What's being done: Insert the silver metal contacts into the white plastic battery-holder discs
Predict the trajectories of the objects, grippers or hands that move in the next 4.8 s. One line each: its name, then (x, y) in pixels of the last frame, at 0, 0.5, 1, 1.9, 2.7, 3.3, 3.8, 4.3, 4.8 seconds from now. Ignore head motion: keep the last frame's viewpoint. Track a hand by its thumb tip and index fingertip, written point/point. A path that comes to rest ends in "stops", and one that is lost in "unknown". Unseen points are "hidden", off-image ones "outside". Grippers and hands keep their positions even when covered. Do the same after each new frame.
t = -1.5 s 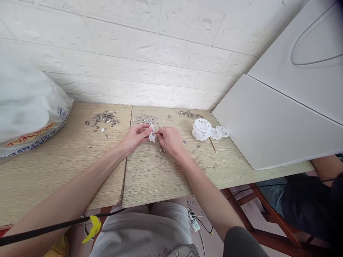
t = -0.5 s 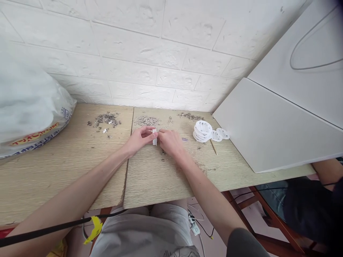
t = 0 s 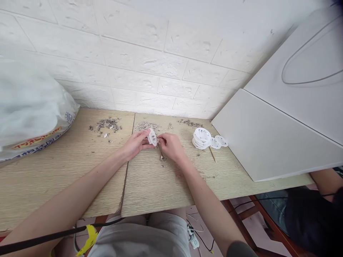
white plastic battery-holder disc: (152, 138) (152, 135) (152, 138) (151, 137) (151, 155) stops
left hand: (151, 129)/(155, 133) (148, 127)/(153, 131) (153, 137)/(154, 132) (152, 138)/(150, 136) (151, 148)/(150, 149) (151, 148)/(149, 149) stops
right hand: (162, 139)/(156, 141) (162, 132)/(158, 130) (161, 133)/(155, 134) (156, 137)/(154, 136) (154, 149)/(154, 148) (154, 149)/(156, 147) (154, 148)/(156, 148) (154, 148)/(155, 149) (154, 148)/(153, 148)

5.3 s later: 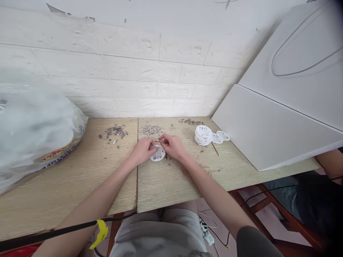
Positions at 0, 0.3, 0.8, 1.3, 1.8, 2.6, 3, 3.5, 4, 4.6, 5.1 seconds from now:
thin metal screwdriver: (167, 154) (165, 151) (164, 150) (163, 151) (163, 151) (164, 150) (164, 149) (164, 147) (163, 148) (164, 145) (166, 151)
right hand: (161, 142)/(158, 141) (162, 133)/(160, 132) (152, 132)/(152, 131) (153, 131)/(154, 133) (155, 131)/(153, 132) (159, 128)/(157, 129) (161, 126)/(159, 127) (162, 126)/(160, 126) (163, 125)/(160, 126) (164, 125)/(163, 127) (163, 133)/(162, 136)

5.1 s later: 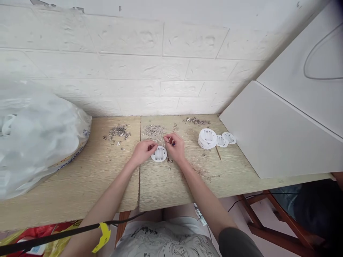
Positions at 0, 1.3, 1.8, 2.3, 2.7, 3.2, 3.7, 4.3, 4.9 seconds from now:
thin metal screwdriver: (168, 156) hidden hidden hidden hidden (168, 147) (169, 146) (168, 146) (168, 155)
left hand: (157, 146)/(158, 147) (150, 148)/(157, 141) (150, 148)/(156, 139) (152, 153)/(160, 143) (158, 158)/(161, 142) (159, 152)/(155, 137) (161, 155)/(161, 141) (160, 149)/(162, 140) (161, 152)/(164, 142)
right hand: (165, 138)/(164, 140) (160, 146)/(158, 146) (160, 147)/(158, 147) (161, 146)/(158, 146) (162, 146)/(159, 145) (161, 144)/(160, 145) stops

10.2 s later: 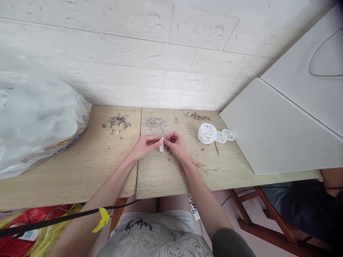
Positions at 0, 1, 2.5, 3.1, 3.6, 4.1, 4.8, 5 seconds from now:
white plastic battery-holder disc: (161, 145) (154, 137) (155, 139) stops
left hand: (163, 143)/(163, 139) (152, 129)/(156, 136) (155, 133)/(159, 136) (159, 134)/(161, 138) (159, 134)/(160, 137) (155, 131)/(158, 136) stops
right hand: (163, 139)/(168, 139) (166, 140)/(162, 140) stops

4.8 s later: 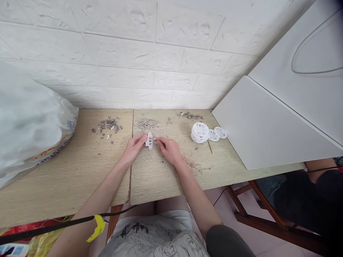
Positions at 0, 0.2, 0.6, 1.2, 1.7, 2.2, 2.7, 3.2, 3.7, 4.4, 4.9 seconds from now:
white plastic battery-holder disc: (150, 141) (149, 141) (150, 141) (149, 138) (150, 139) (150, 139) (151, 139) (150, 143) (149, 147) (147, 162) (147, 162)
left hand: (148, 135)/(152, 136) (148, 135)/(152, 137) (148, 136)/(152, 137) (147, 134)/(150, 135) (148, 136)/(150, 134) (148, 136)/(151, 135) (147, 136)/(150, 134) (150, 139)/(148, 137) (147, 142)/(148, 141) (147, 157)/(145, 158) (146, 156)/(146, 156)

